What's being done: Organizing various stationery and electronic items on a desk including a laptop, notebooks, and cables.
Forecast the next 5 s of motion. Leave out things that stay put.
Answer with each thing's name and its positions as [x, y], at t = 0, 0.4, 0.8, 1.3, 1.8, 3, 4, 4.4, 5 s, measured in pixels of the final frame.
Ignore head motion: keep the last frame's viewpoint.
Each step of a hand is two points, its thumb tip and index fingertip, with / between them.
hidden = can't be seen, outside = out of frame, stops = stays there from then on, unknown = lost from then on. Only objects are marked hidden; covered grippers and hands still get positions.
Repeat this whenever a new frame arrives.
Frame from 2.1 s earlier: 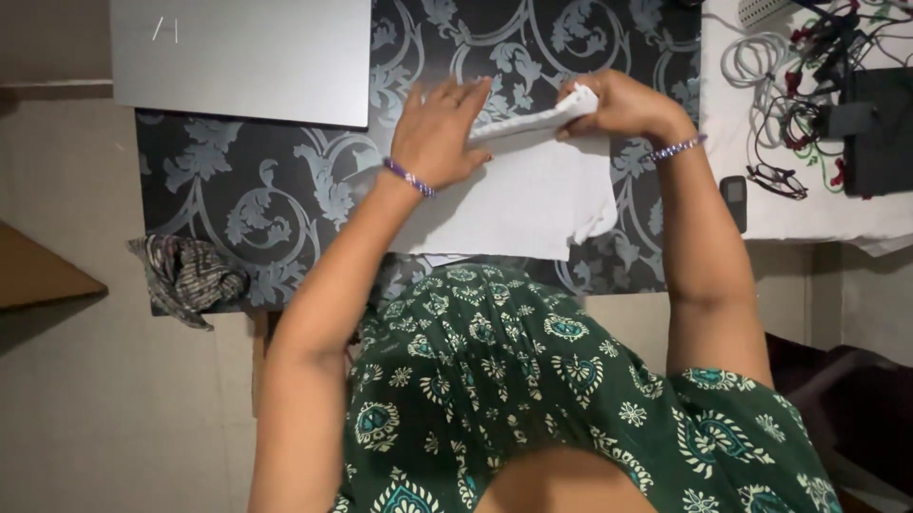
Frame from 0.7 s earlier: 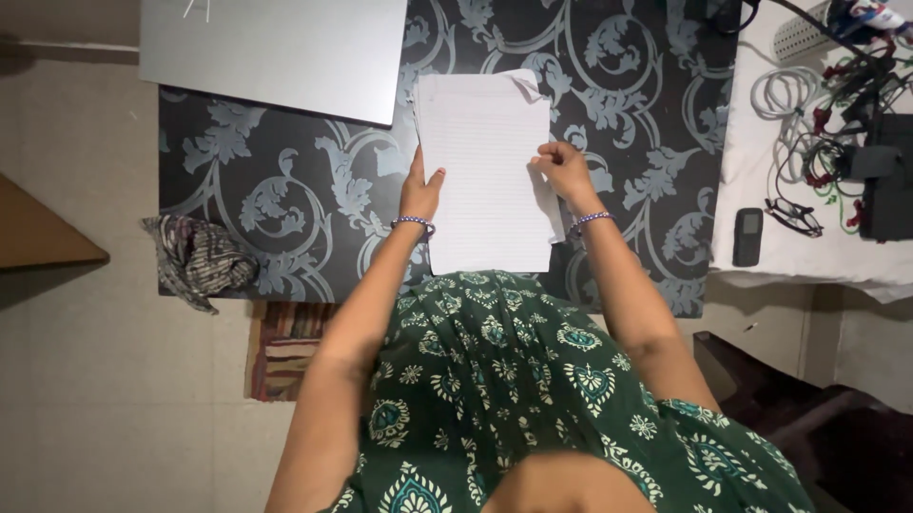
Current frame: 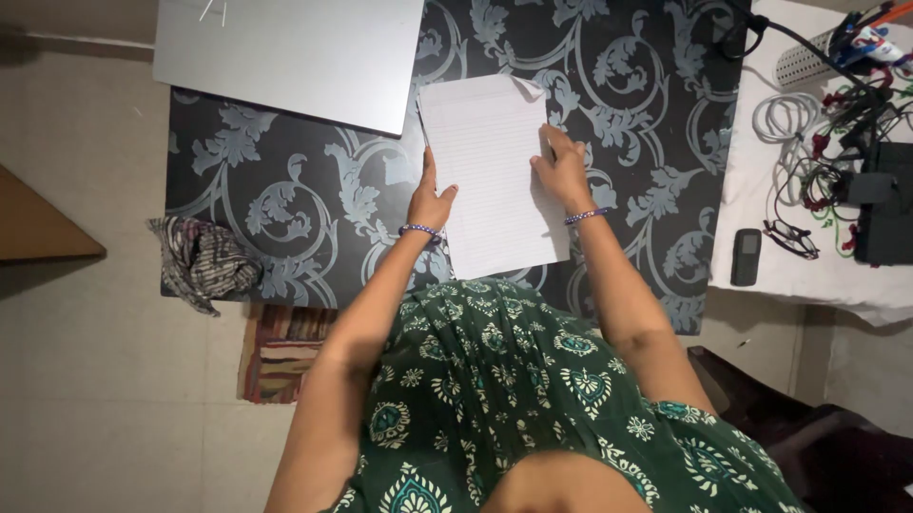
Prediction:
stack of lined white papers: [494, 177] [492, 178] [489, 183] [472, 176] [495, 193] [478, 204] [489, 195] [499, 195] [509, 225]
left hand: [455, 188]/[424, 145] [453, 191]/[423, 147] [450, 194]/[424, 148] [433, 166]/[444, 110] [401, 178]/[411, 169] [427, 192]/[426, 191] [426, 213]/[421, 204] [424, 227]/[420, 215] [437, 234]/[430, 237]
right hand: [534, 161]/[544, 128] [527, 142]/[518, 116] [527, 119]/[523, 103] [505, 124]/[505, 83] [565, 165]/[561, 155] [538, 167]/[537, 174] [557, 200]/[559, 195] [552, 219]/[555, 207] [576, 241]/[575, 235]

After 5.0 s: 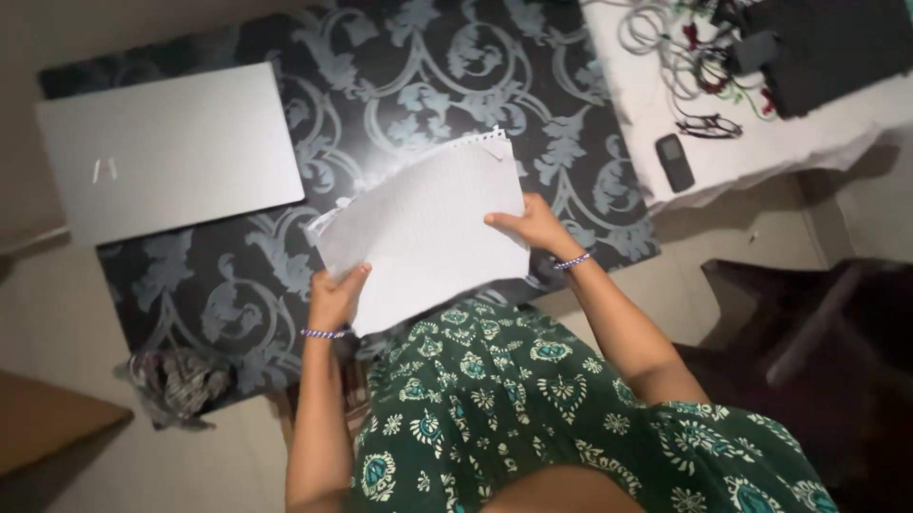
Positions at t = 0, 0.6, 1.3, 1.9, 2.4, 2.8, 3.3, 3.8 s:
stack of lined white papers: [425, 232] [614, 244] [771, 304] [888, 232] outside outside outside outside
white embroidered tablecloth: [749, 86] [749, 86] [749, 86] [749, 86] [749, 86] [749, 86] [802, 11] outside
left hand: [366, 269]/[363, 274] [543, 277]/[532, 261] [706, 331]/[693, 319] [802, 243]/[789, 241] [868, 118]/[860, 119] outside outside outside
right hand: [489, 220]/[490, 214] [757, 280]/[701, 252] [771, 355]/[763, 335] [877, 274]/[875, 259] outside outside outside outside

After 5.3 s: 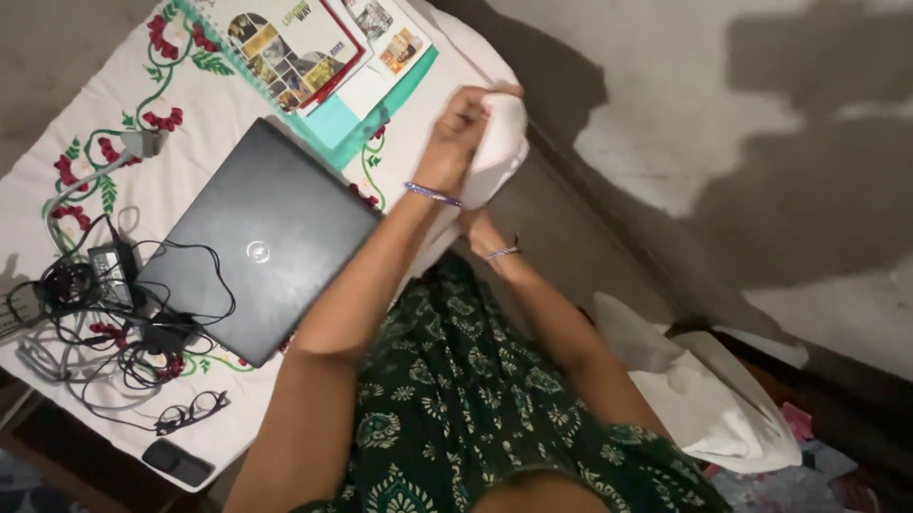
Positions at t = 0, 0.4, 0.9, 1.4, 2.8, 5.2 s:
white embroidered tablecloth: [235, 214] [230, 219] [223, 218] [244, 258] stops
left hand: [494, 118]/[496, 108] [564, 244]/[572, 205] [432, 280]/[447, 257] [416, 334]/[425, 316] outside outside
right hand: [460, 209]/[459, 194] [550, 183]/[527, 171] [583, 160]/[583, 156] [590, 167]/[594, 166] outside unknown

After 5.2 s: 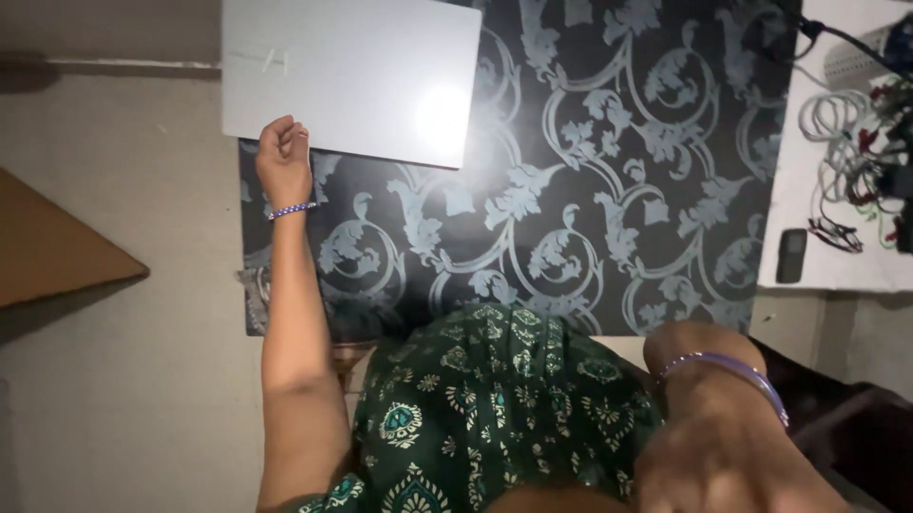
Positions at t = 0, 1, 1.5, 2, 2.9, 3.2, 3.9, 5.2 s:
silver laptop: [349, 78] [356, 61] [419, 86] [658, 278] outside outside outside outside
left hand: [302, 131]/[291, 120] [245, 54]/[222, 80] [260, 100]/[268, 125] [489, 252]/[476, 259] [848, 339]/[819, 313] outside/[897, 284] outside outside/[900, 206]

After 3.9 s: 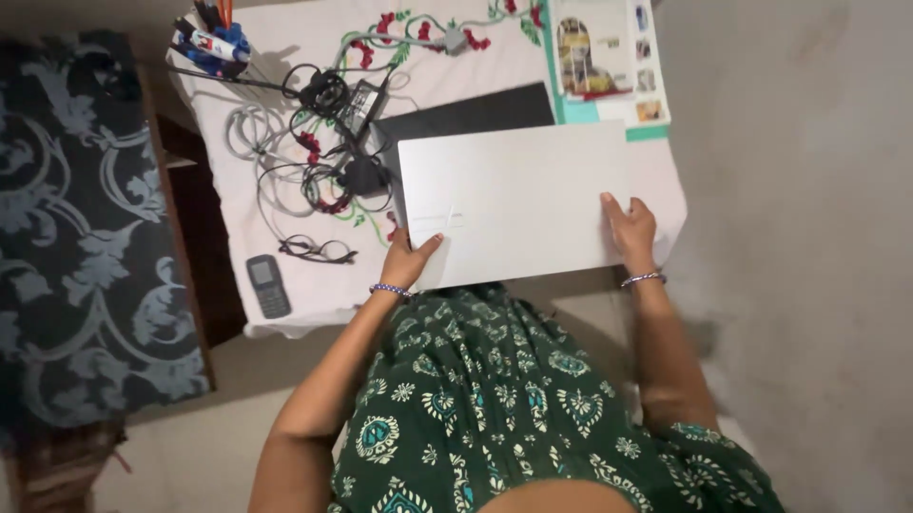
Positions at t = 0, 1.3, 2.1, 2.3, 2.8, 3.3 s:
silver laptop: [516, 204] [522, 143] [523, 144] [521, 167] [535, 210] [535, 210]
left hand: [438, 236]/[419, 227] [455, 196]/[426, 202] [450, 205]/[442, 205] [442, 222]/[440, 212] [424, 293]/[429, 277] [394, 302]/[404, 289]
right hand: [604, 195]/[619, 215] [584, 137]/[599, 155] [592, 191]/[610, 181] [569, 249]/[586, 239] [609, 353]/[624, 345] [668, 391]/[715, 404]

